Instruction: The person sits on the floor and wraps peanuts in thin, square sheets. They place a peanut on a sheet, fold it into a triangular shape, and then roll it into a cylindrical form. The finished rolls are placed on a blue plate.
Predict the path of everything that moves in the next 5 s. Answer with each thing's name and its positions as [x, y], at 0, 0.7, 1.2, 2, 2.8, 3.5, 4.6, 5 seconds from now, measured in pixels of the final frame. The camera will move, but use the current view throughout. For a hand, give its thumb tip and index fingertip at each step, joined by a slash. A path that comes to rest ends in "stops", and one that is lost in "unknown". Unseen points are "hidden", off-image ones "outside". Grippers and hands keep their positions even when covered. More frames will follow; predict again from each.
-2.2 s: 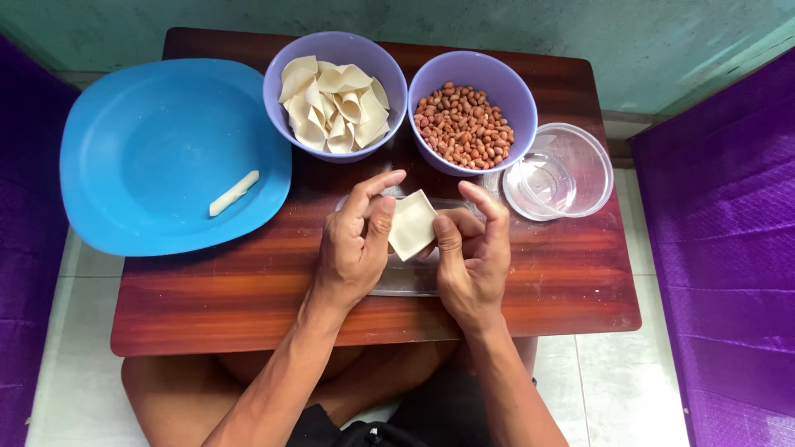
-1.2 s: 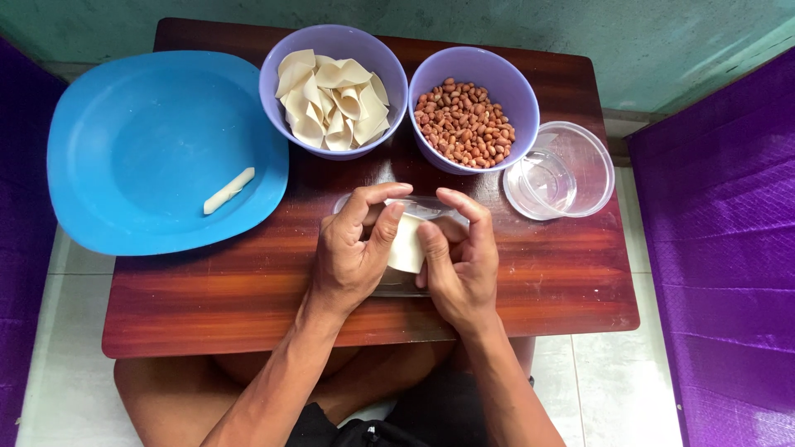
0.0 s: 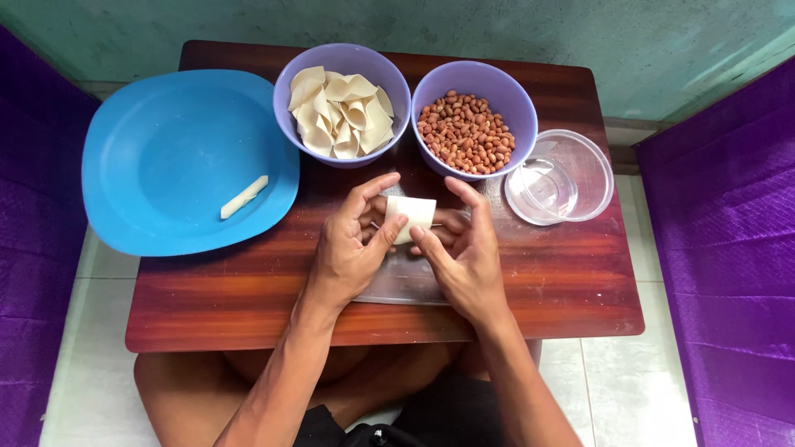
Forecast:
left hand: [403, 219]/[395, 176] [410, 222]/[394, 177] [417, 229]/[404, 195] [403, 218]/[391, 180] [407, 211]/[414, 210] [411, 219]/[420, 218] [403, 211]/[417, 205] [397, 209]/[409, 200]
right hand: [415, 232]/[450, 177] [427, 238]/[454, 196] [422, 242]/[449, 202] [414, 205]/[419, 169] [431, 228]/[436, 193] [425, 222]/[441, 184] [431, 219]/[435, 186] [420, 225]/[437, 187]

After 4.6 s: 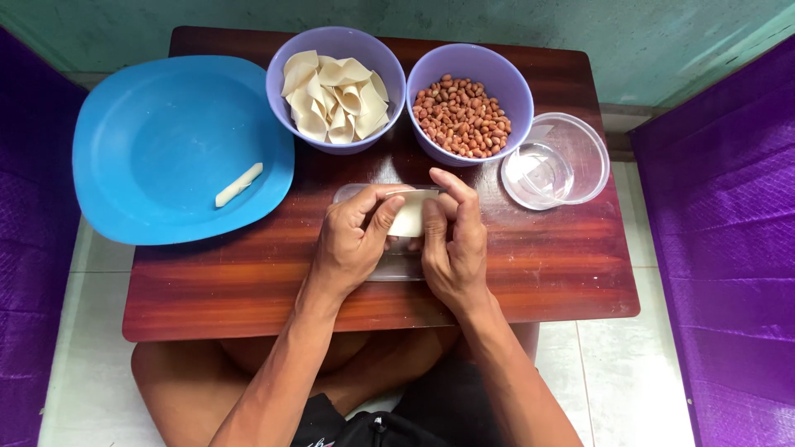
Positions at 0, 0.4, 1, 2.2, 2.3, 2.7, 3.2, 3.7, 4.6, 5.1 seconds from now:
thin square cream wrapper sheet: [411, 214] [405, 207] [410, 203] [402, 233] [398, 238] [394, 243] [396, 231] [397, 233] [396, 243] [393, 239]
left hand: [401, 196]/[414, 190] [395, 194]/[407, 186] [403, 202]/[415, 187] [389, 205]/[382, 162] [386, 210]/[384, 176] [395, 227]/[394, 194] [398, 224]/[387, 179] [383, 214]/[395, 209] [384, 215]/[392, 229] [372, 217]/[378, 229]
right hand: [429, 204]/[433, 171] [419, 211]/[435, 172] [428, 205]/[459, 156] [432, 223]/[448, 185] [428, 235]/[440, 200] [425, 238]/[435, 204] [423, 227]/[434, 191] [430, 219]/[443, 191] [427, 232]/[437, 194] [417, 238]/[436, 193]

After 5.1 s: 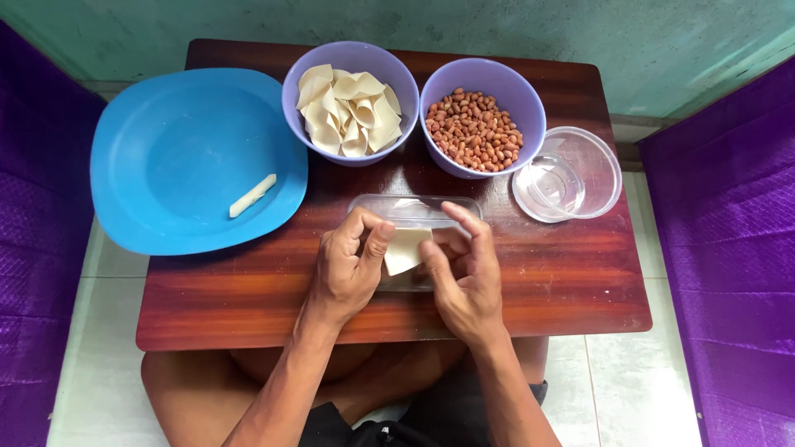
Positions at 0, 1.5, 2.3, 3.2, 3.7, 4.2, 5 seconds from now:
left hand: [384, 227]/[389, 239] [397, 242]/[413, 253] [419, 248]/[416, 219] [402, 228]/[410, 226] [415, 252]/[412, 237] [414, 248]/[409, 249] [404, 234]/[406, 232]
right hand: [428, 247]/[447, 203] [425, 254]/[456, 205] [434, 247]/[469, 204] [430, 246]/[457, 206] [436, 246]/[460, 207] [431, 248]/[460, 206] [425, 249]/[452, 204]

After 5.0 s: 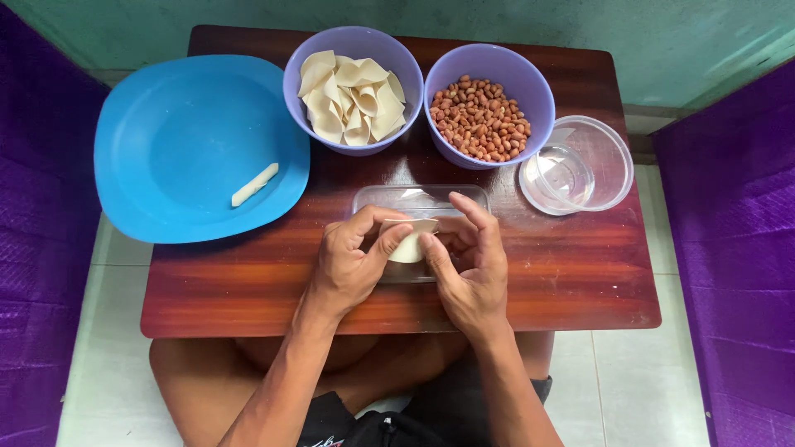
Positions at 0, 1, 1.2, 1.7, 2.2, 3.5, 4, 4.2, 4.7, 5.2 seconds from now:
thin square cream wrapper sheet: [409, 240] [419, 204] [412, 207] [411, 212] [412, 213] [414, 210] [411, 208] [410, 207] [405, 205] [416, 203]
left hand: [408, 225]/[410, 223] [415, 187]/[429, 183] [419, 196]/[423, 183] [404, 190]/[418, 192] [409, 192]/[420, 190] [416, 208]/[421, 193] [412, 205]/[412, 197] [402, 199]/[409, 196] [401, 201]/[409, 199] [407, 208]/[413, 204]
right hand: [429, 240]/[457, 195] [433, 205]/[451, 151] [426, 216]/[433, 152] [420, 226]/[430, 168] [417, 233]/[424, 167] [430, 206]/[420, 173] [429, 202]/[417, 172] [427, 206]/[418, 176] [422, 210]/[416, 176] [444, 203]/[429, 171]

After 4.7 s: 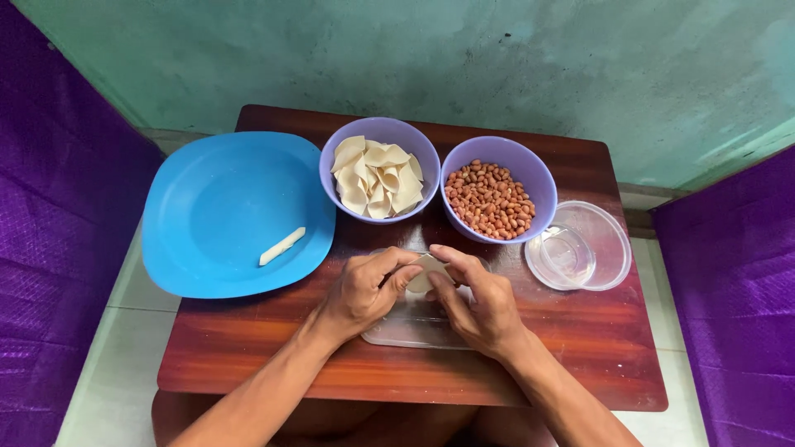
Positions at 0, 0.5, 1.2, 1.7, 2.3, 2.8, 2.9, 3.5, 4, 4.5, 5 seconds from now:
thin square cream wrapper sheet: [421, 273] [431, 272] [431, 276] [437, 280] [428, 277] [415, 285] [418, 283] [426, 310] [441, 326] [444, 310] [431, 310]
left hand: [417, 269]/[424, 268] [422, 276]/[427, 272] [422, 267]/[409, 299] [420, 261]/[435, 255] [409, 251]/[414, 276] [433, 279]/[418, 271] [436, 282]/[421, 275] [418, 289]/[427, 258] [436, 328]/[443, 314] [445, 308]/[446, 306] [426, 314]/[426, 276]
right hand: [436, 279]/[433, 249] [456, 274]/[445, 246] [444, 279]/[455, 244] [458, 285]/[468, 248] [446, 279]/[462, 235] [442, 278]/[448, 236] [449, 272]/[455, 234] [450, 310]/[470, 265] [465, 353]/[492, 317] [462, 313]/[496, 267] [459, 313]/[461, 279]

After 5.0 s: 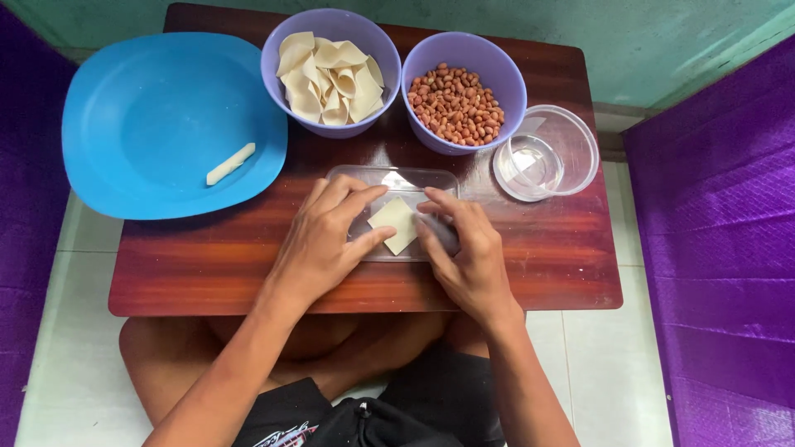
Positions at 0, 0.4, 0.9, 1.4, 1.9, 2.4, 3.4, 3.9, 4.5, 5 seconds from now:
thin square cream wrapper sheet: [395, 225] [399, 225] [395, 209] [396, 210] [396, 210] [396, 210] [396, 210] [396, 206] stops
left hand: [390, 230]/[389, 190] [396, 203]/[392, 199] [408, 233]/[386, 189] [407, 235]/[390, 192] [419, 96]/[443, 58] [419, 100]/[441, 66] [398, 234]/[398, 194] [396, 226]/[395, 216] [397, 236]/[393, 220] [395, 227]/[391, 223]
right hand: [423, 227]/[425, 189] [417, 230]/[420, 187] [417, 229]/[419, 185] [417, 232]/[416, 189] [471, 113]/[455, 73] [442, 122]/[436, 81] [411, 225]/[406, 192] [418, 226]/[412, 186] [410, 226]/[412, 182] [407, 224]/[411, 182]

